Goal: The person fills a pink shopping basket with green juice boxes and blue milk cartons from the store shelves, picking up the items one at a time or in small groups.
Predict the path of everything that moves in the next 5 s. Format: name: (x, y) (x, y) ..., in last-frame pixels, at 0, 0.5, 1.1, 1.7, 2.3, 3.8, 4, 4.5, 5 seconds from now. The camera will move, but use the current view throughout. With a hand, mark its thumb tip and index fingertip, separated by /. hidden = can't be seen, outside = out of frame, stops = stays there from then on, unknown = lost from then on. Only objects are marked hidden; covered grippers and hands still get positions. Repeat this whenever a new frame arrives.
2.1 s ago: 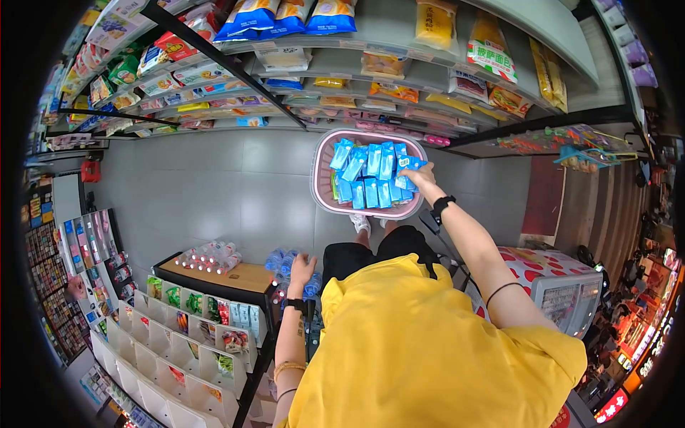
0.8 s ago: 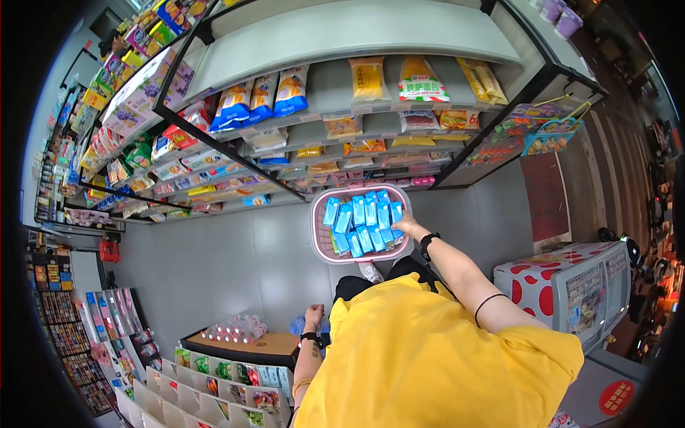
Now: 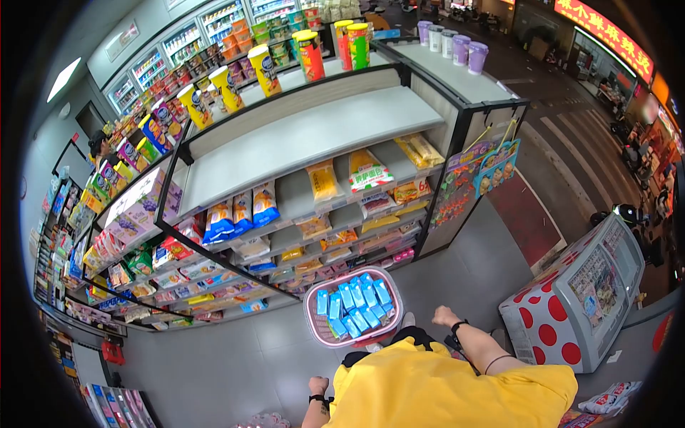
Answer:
left hand: (326, 379)/(323, 379) (319, 358)/(312, 350) (334, 362)/(328, 360) (334, 376)/(333, 375) (332, 376)/(332, 375) (333, 369)/(330, 370) (333, 369)/(331, 370) stops
right hand: (433, 321)/(436, 317) (436, 334)/(440, 335) (434, 333)/(436, 333) stops

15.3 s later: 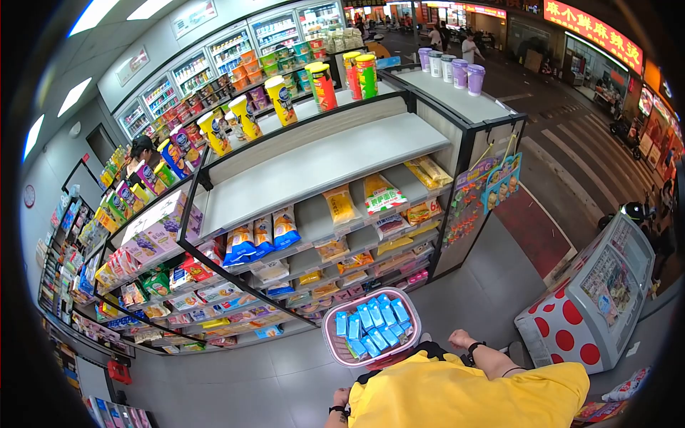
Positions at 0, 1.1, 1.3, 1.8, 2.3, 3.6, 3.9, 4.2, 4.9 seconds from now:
left hand: (352, 386)/(349, 392) (352, 388)/(349, 392) (352, 387)/(349, 392) (353, 387)/(350, 392) (353, 388)/(353, 394) (380, 402)/(383, 409) (378, 396)/(379, 405) (365, 383)/(362, 388) (363, 327)/(334, 311)
right hand: (448, 340)/(449, 342) (447, 338)/(449, 340) (448, 338)/(449, 340) (450, 339)/(451, 340) (456, 341)/(457, 342) (442, 316)/(444, 318) (447, 318)/(450, 321) (462, 322)/(462, 323) (471, 330)/(470, 331)

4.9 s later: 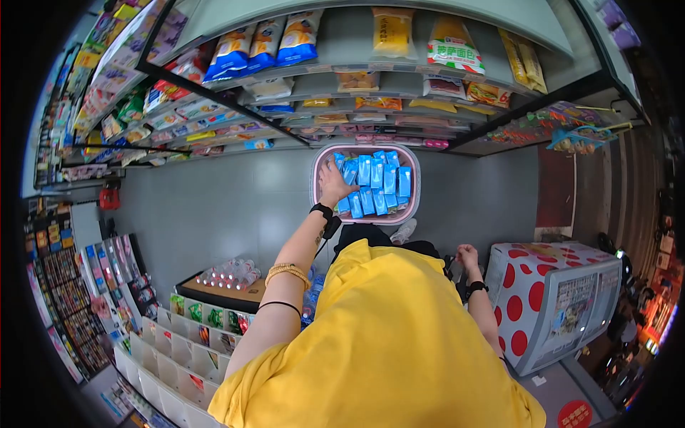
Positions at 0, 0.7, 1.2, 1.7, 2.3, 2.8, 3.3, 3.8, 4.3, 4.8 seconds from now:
blue carton: (350, 171) (345, 171) (362, 179) (406, 200) (419, 204) (466, 164) (557, 24) outside outside outside
blue carton: (339, 160) (336, 162) (348, 179) (382, 200) (396, 196) (371, 191) (347, 211) (343, 205) (339, 198) (335, 192)
left hand: (357, 188)/(331, 156) (349, 182)/(327, 162) (358, 188)/(358, 166) (380, 201)/(401, 195) (403, 210)/(410, 194) (378, 212)/(380, 197) (357, 214)/(359, 197) (371, 200)/(374, 196) (389, 195)/(392, 183) (352, 209)/(347, 189)
right hand: (460, 247)/(458, 246) (455, 265)/(454, 264) (435, 203)/(434, 186) (409, 220)/(404, 175) (417, 215)/(421, 183) (460, 176)/(482, 138) (555, 26)/(582, 15) (536, 7)/outside (536, 17)/outside outside

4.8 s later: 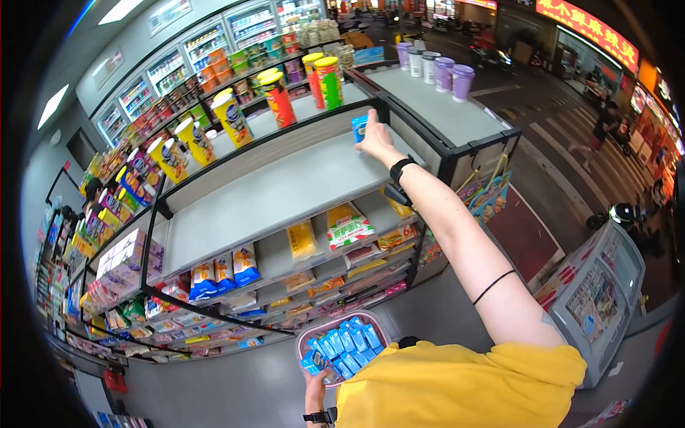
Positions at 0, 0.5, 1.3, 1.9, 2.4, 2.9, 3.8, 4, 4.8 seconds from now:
blue carton: (361, 129) (371, 115) stops
blue carton: (316, 364) (317, 378) (320, 350) (320, 355) (330, 347) (325, 354) (329, 347) (325, 305) (375, 121)
left hand: (328, 371)/(320, 359) (333, 383)/(318, 372) (335, 359)/(326, 345) (337, 363)/(327, 351) (346, 357)/(320, 336) (344, 360)/(321, 345) (349, 356)/(321, 335) (342, 356)/(321, 340) (304, 376)/(308, 377)
right hand: (358, 148)/(374, 113) (373, 125)/(378, 102) (372, 147)/(372, 130) (331, 176)/(328, 159) (331, 355)/(311, 323) (319, 266)/(282, 294) (332, 355)/(318, 332) (332, 313)/(318, 284) (369, 122)/(380, 105)

